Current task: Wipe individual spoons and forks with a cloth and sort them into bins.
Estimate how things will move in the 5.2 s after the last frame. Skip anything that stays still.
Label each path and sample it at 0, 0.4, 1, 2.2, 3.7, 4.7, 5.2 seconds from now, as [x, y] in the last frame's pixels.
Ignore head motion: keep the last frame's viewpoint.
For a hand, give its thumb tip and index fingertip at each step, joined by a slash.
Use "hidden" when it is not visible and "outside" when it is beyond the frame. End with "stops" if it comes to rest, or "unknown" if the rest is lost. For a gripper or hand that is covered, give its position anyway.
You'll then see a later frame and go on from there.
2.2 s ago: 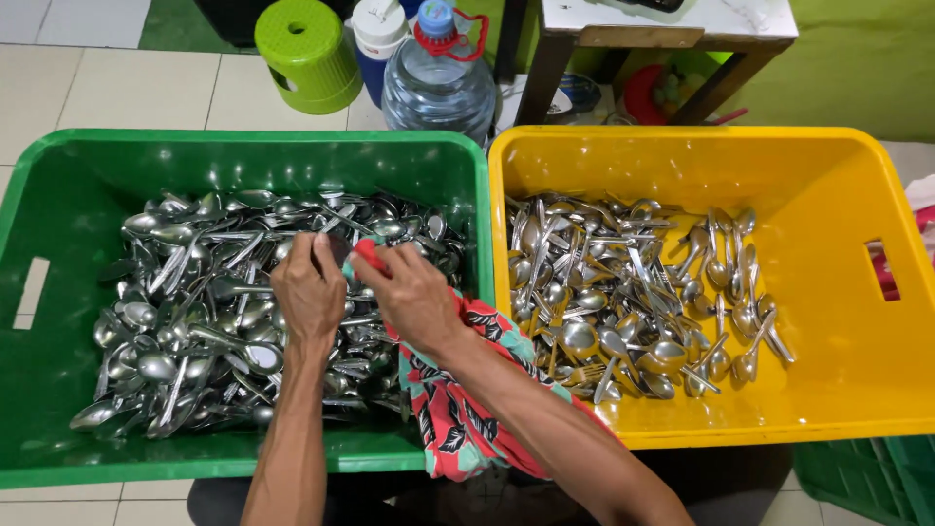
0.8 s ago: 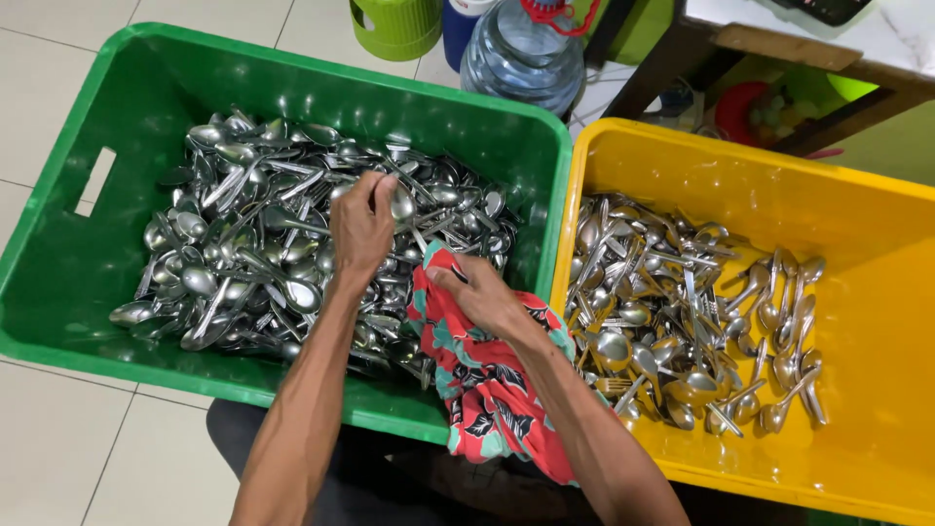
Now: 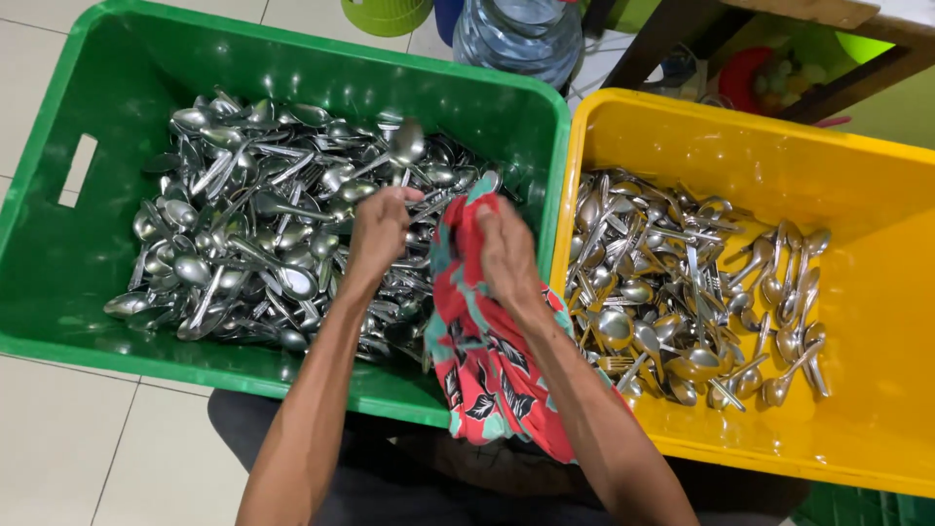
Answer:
red floral cloth: [489, 336] [499, 352] [492, 349] [500, 365] [489, 333] [490, 359] [496, 372]
metal spoon: [405, 161] [452, 205] [454, 191] [446, 219] [456, 175] [443, 259] [404, 199]
left hand: [392, 199]/[419, 201] [434, 229]/[449, 254] [430, 218]/[451, 240] [448, 239]/[445, 246] [432, 210]/[446, 239] [457, 164]/[489, 172] [379, 149]/[414, 156]
right hand: [480, 212]/[469, 225] [468, 194]/[462, 183] [460, 196]/[462, 174] [457, 194]/[453, 187] [529, 174]/[528, 159] [436, 217]/[442, 229] [421, 253]/[402, 221]

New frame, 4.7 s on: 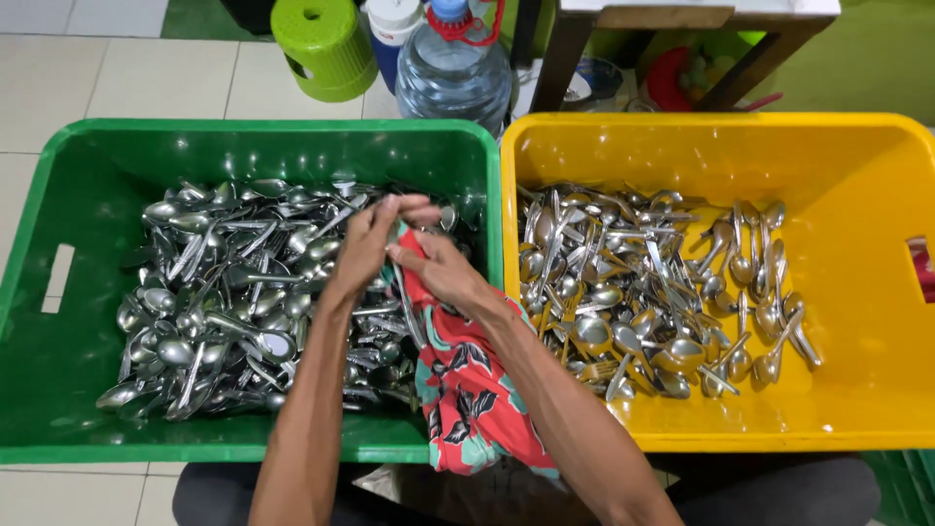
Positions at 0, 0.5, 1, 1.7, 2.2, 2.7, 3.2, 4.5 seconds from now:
red floral cloth: [465, 373] [471, 385] [466, 377] [456, 373] [464, 385] [466, 393] [465, 372] [468, 368]
metal spoon: [400, 285] [361, 237] [332, 259] [375, 231] [360, 249] [345, 244] [408, 216] [412, 235]
left hand: [396, 197]/[431, 199] [331, 195]/[365, 197] [284, 188]/[298, 199] [359, 199]/[376, 200] [337, 210]/[353, 212] [310, 200]/[338, 201] [390, 249]/[409, 258] [428, 275]/[427, 292]
right hand: [392, 248]/[400, 258] [384, 284]/[360, 257] [398, 267]/[393, 254] [393, 249]/[387, 247] [375, 285]/[382, 285] [381, 300]/[387, 303] [414, 240]/[409, 216] [408, 241]/[424, 244]

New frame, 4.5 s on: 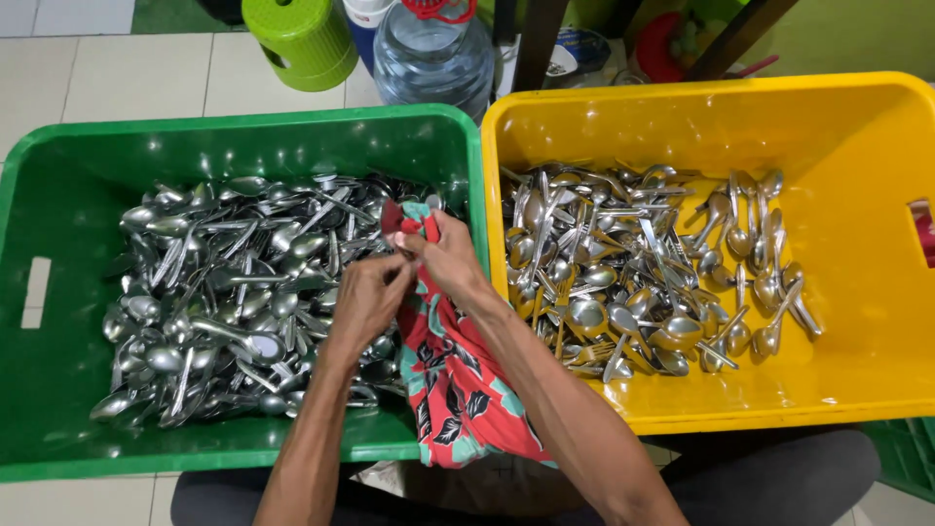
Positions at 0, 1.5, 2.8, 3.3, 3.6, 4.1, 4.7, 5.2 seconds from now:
red floral cloth: [456, 365] [455, 393] [444, 369] [461, 385] [455, 374] [456, 383] stops
metal spoon: hidden hidden [335, 246] [364, 225] [379, 250] [374, 263] [369, 272] [376, 269]
left hand: [412, 271]/[412, 288] [343, 201]/[337, 218] [319, 226]/[336, 236] [357, 274]/[382, 289] [359, 293]/[372, 319] [364, 303]/[370, 319] [359, 299]/[375, 309] [366, 301]/[378, 313]
right hand: [387, 238]/[403, 241] [359, 305]/[370, 299] [380, 253]/[388, 257] [388, 255]/[372, 238] [418, 229]/[404, 210] [404, 240]/[389, 221] [387, 252]/[382, 240] [396, 234]/[397, 222]

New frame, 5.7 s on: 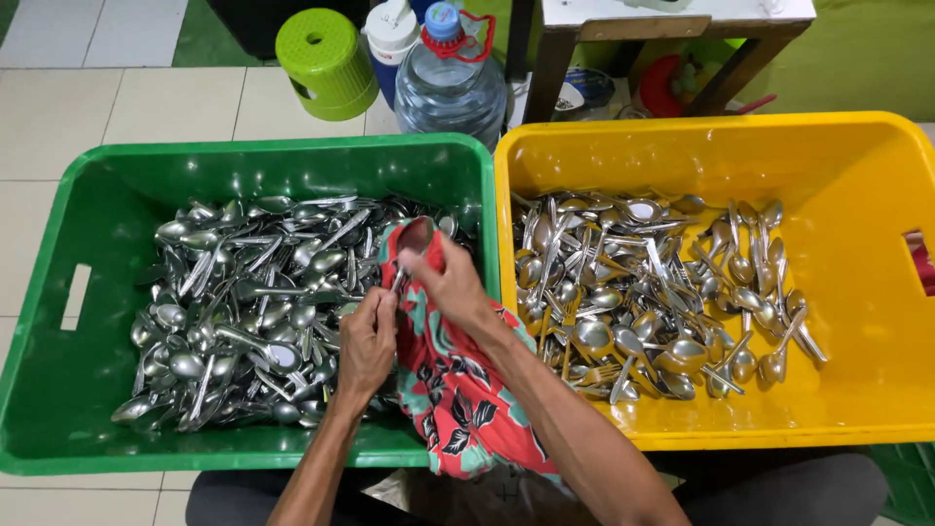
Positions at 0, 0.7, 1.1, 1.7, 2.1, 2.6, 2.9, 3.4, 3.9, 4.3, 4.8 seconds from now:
red floral cloth: [460, 380] [465, 388] [467, 401] [462, 398] [461, 387] [469, 401] [463, 400] [458, 387] [465, 400] stops
metal spoon: [409, 251] [372, 281] [367, 272] [316, 265] [366, 269] [342, 255] [346, 263] [403, 286] [400, 281] [398, 277] [324, 268]
left hand: [390, 299]/[400, 318] [344, 229]/[366, 212] [342, 223]/[374, 225] [264, 228]/[282, 217] [348, 220]/[378, 206] [309, 221]/[337, 197] [306, 217]/[341, 198] [387, 244]/[411, 241] [343, 229]/[404, 225] [382, 227]/[402, 206] [271, 242]/[302, 240]
right hand: [401, 267]/[404, 253] [424, 245]/[423, 253] [384, 285]/[370, 268] [372, 303]/[385, 302] [412, 253]/[406, 238] [378, 316]/[377, 286] [394, 283]/[392, 278] [410, 242]/[401, 225] [379, 286]/[383, 240] [388, 259]/[407, 264] [380, 312]/[358, 289]

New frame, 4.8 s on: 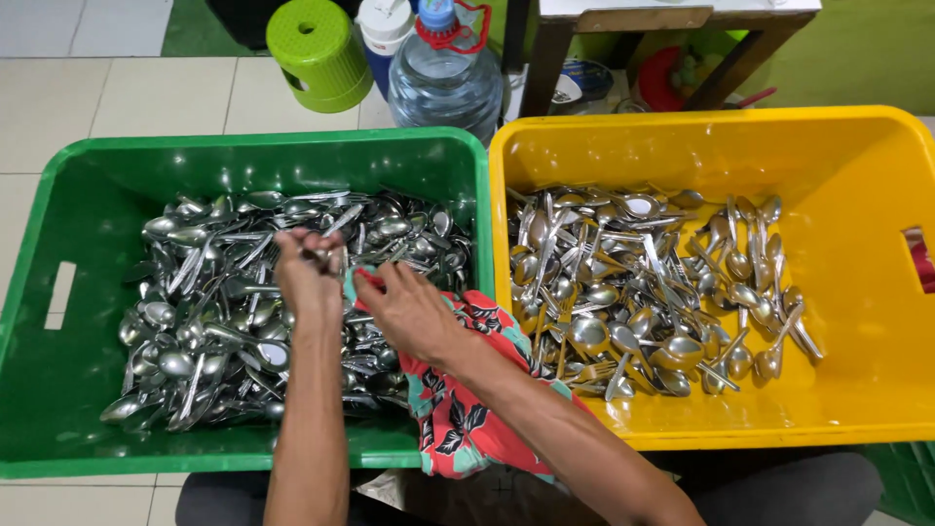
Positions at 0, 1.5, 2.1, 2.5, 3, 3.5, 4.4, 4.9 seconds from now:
metal spoon: [324, 263] hidden [324, 271] [455, 159] hidden hidden hidden hidden
metal fork: hidden hidden hidden hidden hidden hidden [357, 247] [387, 234]
left hand: [270, 237]/[302, 235] [382, 232]/[402, 227] [257, 230]/[280, 235] [374, 185]/[378, 167] [340, 214]/[342, 210] [341, 184]/[336, 178] [343, 277]/[345, 286] [351, 280]/[366, 298]
right hand: [381, 308]/[359, 285] [396, 285]/[389, 273] [385, 320]/[403, 327] [381, 334]/[392, 341] [393, 329]/[404, 334] [399, 331]/[406, 332] [394, 298]/[394, 300] [387, 251]/[375, 243]

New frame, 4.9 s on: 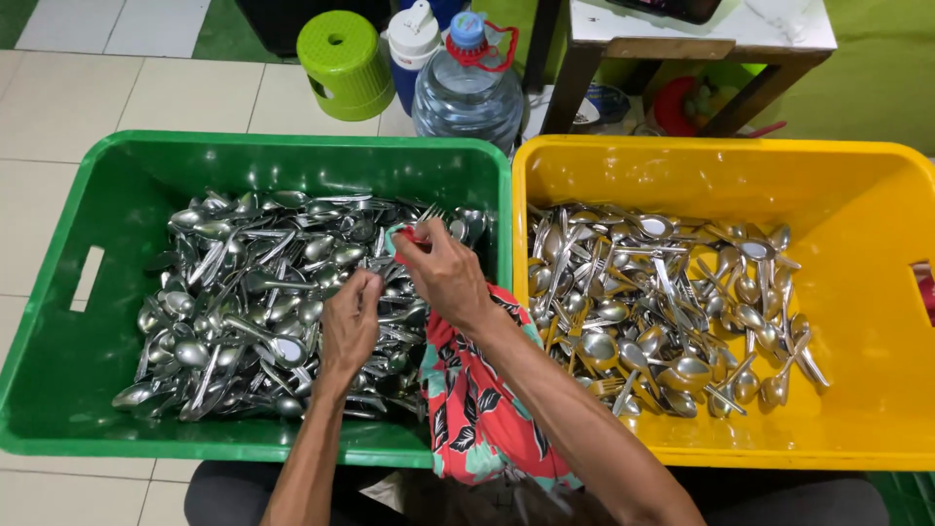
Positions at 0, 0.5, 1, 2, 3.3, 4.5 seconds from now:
red floral cloth: [482, 392] [480, 380] [485, 386] [476, 360] [468, 360] [484, 369]
metal fork: [409, 237] [411, 259] [389, 250] [403, 224] [401, 221] [460, 206]
left hand: [372, 279]/[384, 298] [381, 291]/[389, 308] [367, 283]/[373, 294] [389, 281]/[408, 289] [400, 286]/[409, 294] [455, 335]/[460, 336]
right hand: [408, 253]/[397, 244] [456, 213]/[452, 204] [423, 243]/[414, 227] [459, 232]/[451, 244] [473, 209]/[432, 215] [459, 220]/[439, 230]

